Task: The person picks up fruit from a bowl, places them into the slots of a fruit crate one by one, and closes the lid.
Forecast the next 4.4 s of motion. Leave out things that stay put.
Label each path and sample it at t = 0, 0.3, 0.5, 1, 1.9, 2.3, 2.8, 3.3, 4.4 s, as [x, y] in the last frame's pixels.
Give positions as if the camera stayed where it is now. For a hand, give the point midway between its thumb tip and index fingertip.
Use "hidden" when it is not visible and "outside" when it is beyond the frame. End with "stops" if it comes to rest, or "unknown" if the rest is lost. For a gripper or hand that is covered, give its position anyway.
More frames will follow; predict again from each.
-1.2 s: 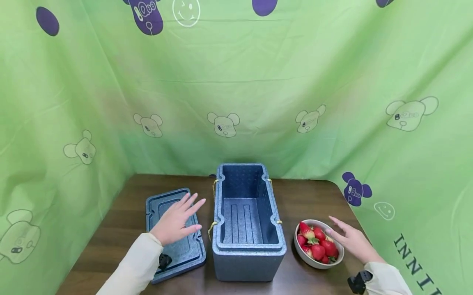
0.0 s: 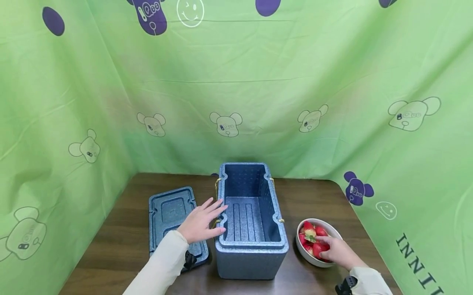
round red strawberry: [320, 249] [319, 249] [319, 248] [318, 245] [312, 208] [300, 195] [280, 189] [257, 185] [236, 203]
right hand: [329, 247] [328, 250] [327, 250] [326, 247] [319, 209] [309, 195] [289, 189] [265, 187] [247, 205]

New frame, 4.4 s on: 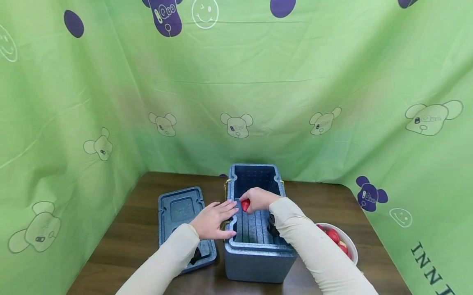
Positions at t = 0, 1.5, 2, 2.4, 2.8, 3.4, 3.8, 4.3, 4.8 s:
right hand: [256, 207] [267, 179] [316, 195] [335, 223] [334, 235] [327, 236] [328, 234] [330, 233] [335, 226]

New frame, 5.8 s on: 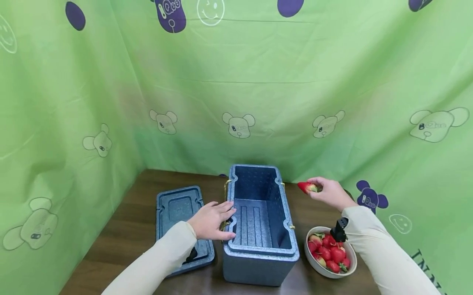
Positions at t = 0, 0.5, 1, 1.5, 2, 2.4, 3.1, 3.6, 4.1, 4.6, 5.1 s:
red and yellow strawberry: [307, 188] [287, 175] [262, 170] [252, 175] [248, 183] [248, 187] [245, 192] [244, 206] stops
right hand: [320, 187] [299, 175] [275, 170] [264, 175] [260, 183] [260, 186] [257, 190] [265, 179] [312, 188] [340, 224] [333, 243]

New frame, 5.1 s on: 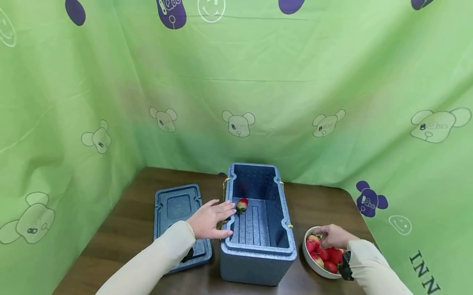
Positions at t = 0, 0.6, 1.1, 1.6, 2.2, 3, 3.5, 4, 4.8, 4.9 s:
small red strawberry: hidden hidden hidden [314, 243] [316, 233] [303, 190] [278, 178] [258, 173] [242, 188] [240, 190]
right hand: [331, 242] [325, 251] [323, 249] [322, 249] [328, 237] [315, 194] [291, 183] [270, 177] [255, 191] [253, 194]

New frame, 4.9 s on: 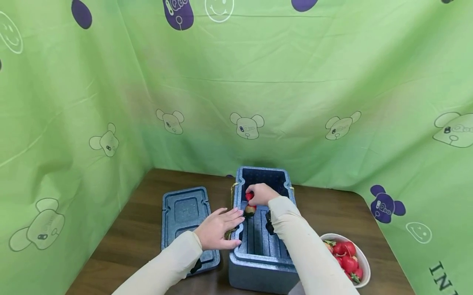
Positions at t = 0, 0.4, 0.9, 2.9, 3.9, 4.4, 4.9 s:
small red strawberry: [249, 197] [247, 203] [246, 204] [245, 243] stops
right hand: [262, 199] [259, 207] [259, 208] [355, 226] unknown

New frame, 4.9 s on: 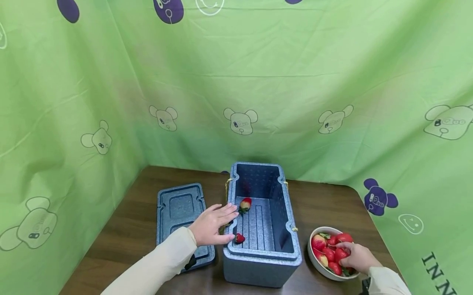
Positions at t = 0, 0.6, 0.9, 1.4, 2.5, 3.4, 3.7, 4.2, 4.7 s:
large red strawberry: [341, 254] [336, 238] [334, 228] [328, 213] [294, 189] [260, 173] [259, 172] [253, 179] [254, 185]
right hand: [349, 255] [347, 238] [345, 227] [339, 213] [305, 189] [272, 172] [269, 170] [265, 179] [268, 186]

